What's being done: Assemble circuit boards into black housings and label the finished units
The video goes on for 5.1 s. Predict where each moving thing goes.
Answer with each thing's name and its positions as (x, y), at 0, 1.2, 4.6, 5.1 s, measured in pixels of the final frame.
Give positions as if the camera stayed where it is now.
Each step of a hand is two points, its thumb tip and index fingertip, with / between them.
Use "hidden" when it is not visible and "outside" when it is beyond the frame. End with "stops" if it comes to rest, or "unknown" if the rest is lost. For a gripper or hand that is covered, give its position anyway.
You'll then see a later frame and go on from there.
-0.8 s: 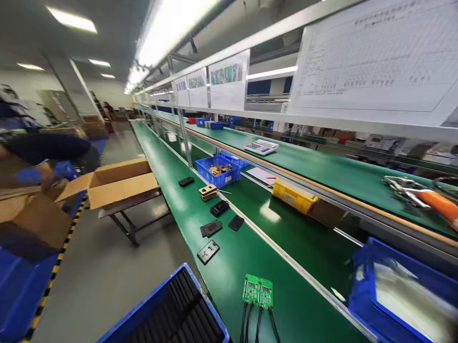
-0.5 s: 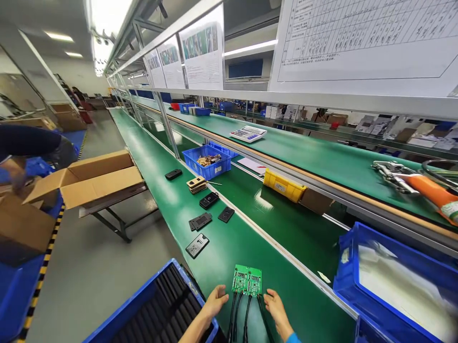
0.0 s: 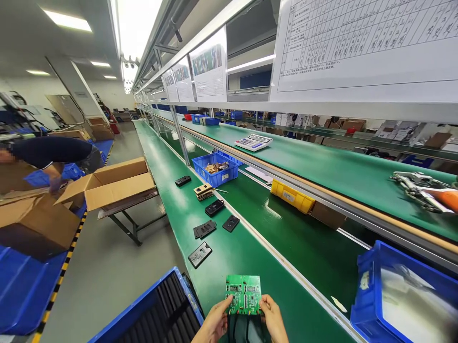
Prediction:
green circuit board with cables: (252, 294) (225, 279) (230, 287) (249, 273)
green circuit board with cables: (235, 294) (197, 291) (203, 299) (225, 277)

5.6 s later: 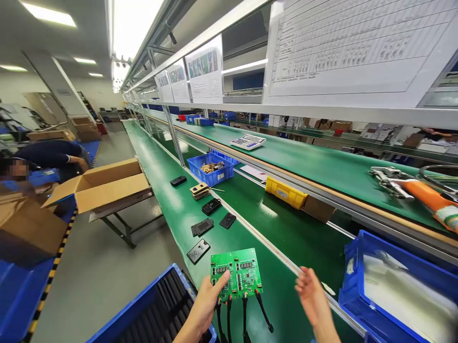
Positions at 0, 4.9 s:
green circuit board with cables: (247, 272) outside
green circuit board with cables: (224, 275) (237, 271)
left hand: (232, 270)/(235, 272) outside
right hand: (309, 268)/(307, 277) outside/(293, 342)

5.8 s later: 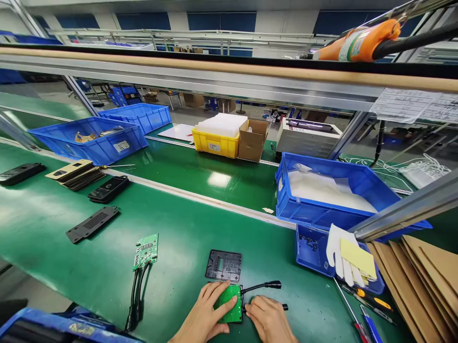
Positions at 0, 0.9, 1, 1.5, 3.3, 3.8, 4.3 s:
black plastic housing: (241, 301) (228, 304) (228, 305) (231, 307) (228, 304) (224, 299) (226, 303)
left hand: (223, 324)/(236, 297) (226, 328)/(239, 300) (226, 328)/(239, 300) (232, 340)/(239, 301) (227, 328)/(233, 300) (212, 297)/(212, 279) (218, 291)/(220, 292)
right hand: (249, 311)/(247, 314) (249, 300)/(249, 307) (250, 302)/(248, 306) (250, 302)/(245, 295) (242, 312)/(236, 301) unknown

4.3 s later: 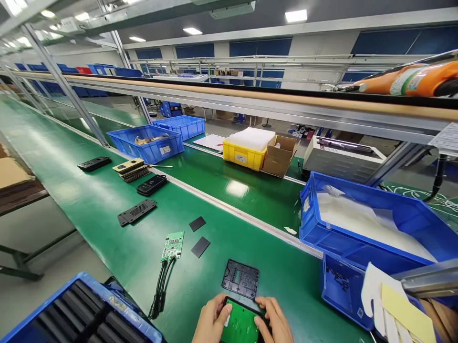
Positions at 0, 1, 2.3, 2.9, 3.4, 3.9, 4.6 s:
green circuit board with cables: (240, 324) (242, 331) (238, 328) (240, 339) (229, 309) (242, 301) (233, 296)
black plastic housing: (241, 320) (242, 329) (238, 326) (240, 336) (229, 309) (242, 301) (233, 296)
black plastic housing: (240, 278) (240, 278) (240, 278) (240, 278) (259, 250) stops
left hand: (235, 304)/(236, 307) (239, 317)/(237, 304) (227, 311)/(236, 307) (231, 316)/(238, 311) (217, 290)/(223, 287) (239, 314)/(240, 309) (235, 311)/(233, 314)

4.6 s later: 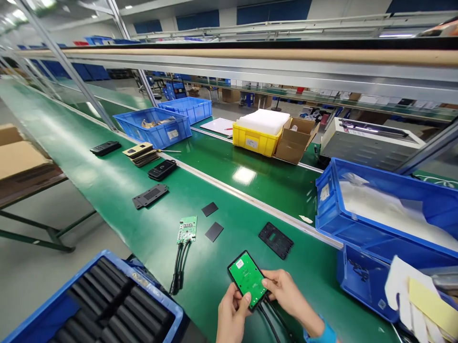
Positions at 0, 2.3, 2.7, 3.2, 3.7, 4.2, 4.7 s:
green circuit board with cables: (248, 279) (248, 259) stops
green circuit board with cables: (187, 229) (247, 318) (242, 306) stops
black plastic housing: (248, 279) (248, 259) stops
black plastic housing: (276, 240) (241, 308) (240, 304) (242, 306) stops
left hand: (251, 293)/(248, 295) outside/(257, 297) (237, 321)/(253, 295) (235, 337)/(251, 302) (236, 342)/(255, 303) (238, 342)/(255, 303) (241, 328)/(253, 304)
right hand: (258, 280)/(251, 282) (270, 325)/(252, 298) (266, 322)/(260, 326) (262, 323)/(256, 324) (268, 310)/(261, 308) (259, 310)/(260, 316) (261, 319)/(256, 309)

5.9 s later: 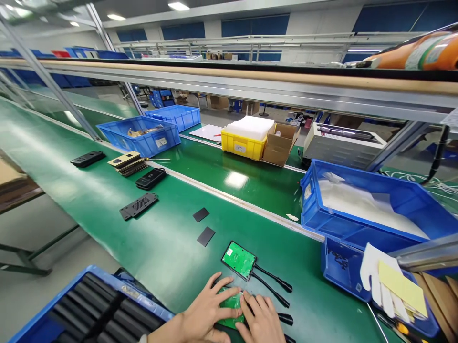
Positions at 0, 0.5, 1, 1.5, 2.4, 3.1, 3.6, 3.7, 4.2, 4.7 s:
green circuit board with cables: (230, 310) (231, 314) (230, 314) (233, 317) (232, 312) (237, 306) (237, 301) (237, 298) (227, 306) (229, 300)
black plastic housing: (230, 310) (231, 313) (230, 313) (233, 316) (232, 312) (237, 306) (237, 301) (237, 298) (227, 306) (229, 300)
left hand: outside/(243, 315) (231, 342)/(238, 304) (228, 295)/(228, 285) (234, 299)/(233, 296) (215, 278)/(225, 275) (231, 305)/(233, 289) (232, 313)/(234, 309) (236, 328)/(237, 315) (225, 341)/(210, 296) (229, 324)/(233, 277)
right hand: (236, 322)/(238, 299) (248, 301)/(245, 295) (240, 317)/(240, 316) (236, 311)/(247, 319) (239, 310)/(233, 318) (244, 308)/(237, 302) (242, 304)/(234, 302) (242, 302)/(235, 299) (233, 304)/(236, 303) (243, 276)/(243, 250)

